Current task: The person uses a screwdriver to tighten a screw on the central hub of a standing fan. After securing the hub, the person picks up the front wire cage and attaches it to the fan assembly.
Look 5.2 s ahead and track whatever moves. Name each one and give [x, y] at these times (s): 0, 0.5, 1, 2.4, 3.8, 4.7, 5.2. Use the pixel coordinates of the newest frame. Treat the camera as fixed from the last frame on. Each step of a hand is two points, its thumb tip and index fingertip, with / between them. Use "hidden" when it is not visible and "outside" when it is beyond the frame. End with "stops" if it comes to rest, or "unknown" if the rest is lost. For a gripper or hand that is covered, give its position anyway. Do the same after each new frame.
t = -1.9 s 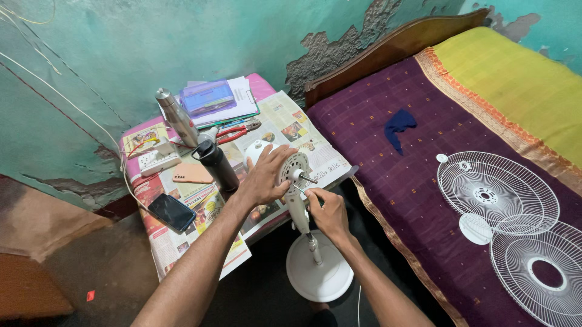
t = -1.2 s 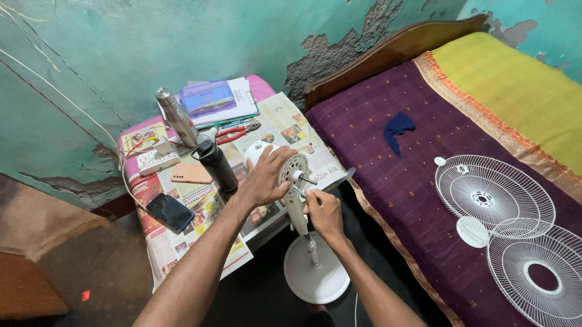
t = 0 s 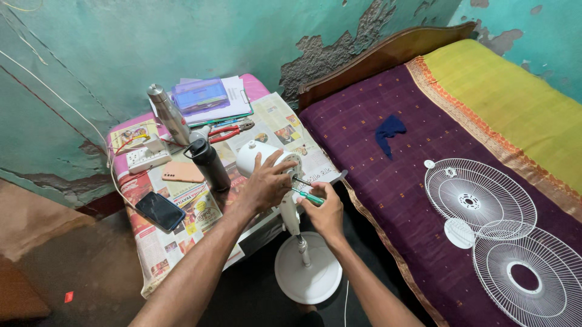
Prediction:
green-handled screwdriver: [310, 197] [309, 193] [310, 192] [305, 190] [303, 196] [308, 193] [301, 188]
right hand: [299, 197]/[311, 185] [305, 190]/[308, 193] [308, 195]/[313, 187] [311, 185]/[314, 201] [305, 200]/[311, 202] [306, 197]/[308, 189] [305, 188]/[308, 194]

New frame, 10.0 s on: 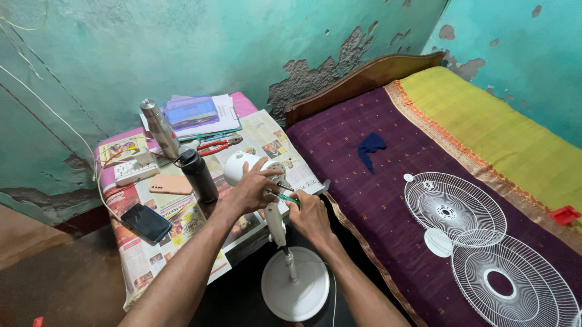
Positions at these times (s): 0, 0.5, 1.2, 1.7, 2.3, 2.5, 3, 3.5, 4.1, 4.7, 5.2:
green-handled screwdriver: [287, 198] [285, 199] [330, 170] [282, 127] [226, 157] [225, 160] [224, 165] [284, 130] [310, 164] [292, 172] [289, 170]
left hand: [273, 205]/[277, 196] [273, 204]/[276, 197] [280, 193]/[278, 187] [282, 173]/[283, 158] [280, 177]/[284, 168] [276, 173]/[278, 168] [282, 165]/[282, 168] [279, 159]/[285, 155] [260, 164]/[252, 161] [258, 157]/[252, 153] [258, 157]/[253, 152]
right hand: [288, 202]/[293, 198] [288, 203]/[294, 210] [330, 168]/[324, 165] [269, 123]/[270, 124] [230, 161]/[226, 158] [228, 165]/[222, 159] [230, 164]/[225, 164] [274, 134]/[274, 135] [297, 174]/[290, 168] [277, 178]/[276, 173] [277, 181]/[279, 170]

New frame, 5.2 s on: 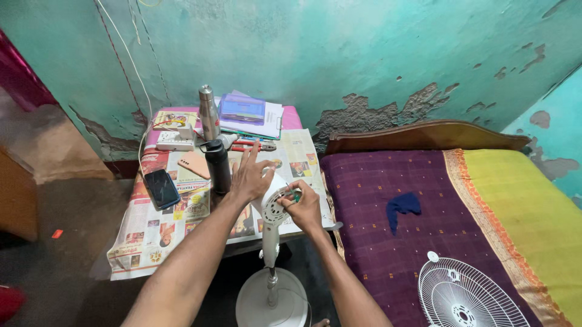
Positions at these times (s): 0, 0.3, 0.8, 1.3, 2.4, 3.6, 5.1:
left hand: [272, 171]/[272, 164] [272, 189]/[273, 172] [275, 196]/[276, 174] [275, 198]/[275, 175] [273, 196]/[276, 174] [274, 196]/[277, 175] [278, 202]/[277, 195]
right hand: [278, 200]/[285, 190] [278, 194]/[287, 191] [278, 192]/[280, 191] [278, 193]/[279, 190] [292, 201]/[291, 196] [290, 205]/[288, 197] [286, 200]/[289, 190]

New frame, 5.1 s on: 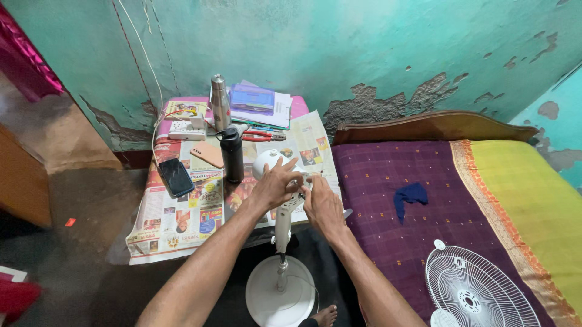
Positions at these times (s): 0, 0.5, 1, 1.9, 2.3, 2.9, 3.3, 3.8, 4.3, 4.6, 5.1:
green-handled screwdriver: [306, 189] [314, 195] [318, 202] [309, 195] [307, 197] [310, 193] [311, 194] [309, 194] [322, 191] [344, 178] [285, 155]
left hand: [299, 193]/[298, 186] [298, 196]/[303, 183] [297, 193]/[300, 188] [299, 197]/[302, 185] [295, 194]/[301, 187] [296, 191]/[303, 186] [297, 194]/[304, 185] [300, 193]/[304, 186] [295, 184]/[300, 178] [290, 184]/[297, 159] [283, 185]/[278, 161]
right hand: [308, 191]/[310, 181] [317, 198]/[317, 183] [314, 202]/[321, 191] [317, 197]/[320, 205] [306, 197]/[316, 192] [316, 190]/[320, 193] [315, 198]/[316, 198] [315, 196]/[316, 204] [325, 195]/[324, 190] [345, 163]/[341, 168] [281, 162]/[281, 160]

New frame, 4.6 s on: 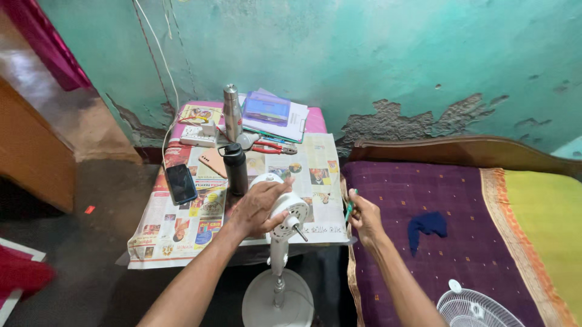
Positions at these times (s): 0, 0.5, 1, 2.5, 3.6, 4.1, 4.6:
green-handled screwdriver: [349, 211] [293, 174] [267, 173] [329, 242] [318, 239] [319, 234] [317, 228]
left hand: [286, 217]/[295, 190] [277, 217]/[277, 189] [280, 212]/[276, 189] [298, 213]/[303, 197] [295, 222]/[303, 194] [294, 231]/[301, 195] [295, 231]/[301, 195]
right hand: [351, 195]/[348, 199] [288, 181]/[289, 179] [268, 177]/[271, 174] [311, 236]/[315, 230] [304, 231]/[305, 228] [301, 227]/[305, 224] [301, 227]/[301, 223]

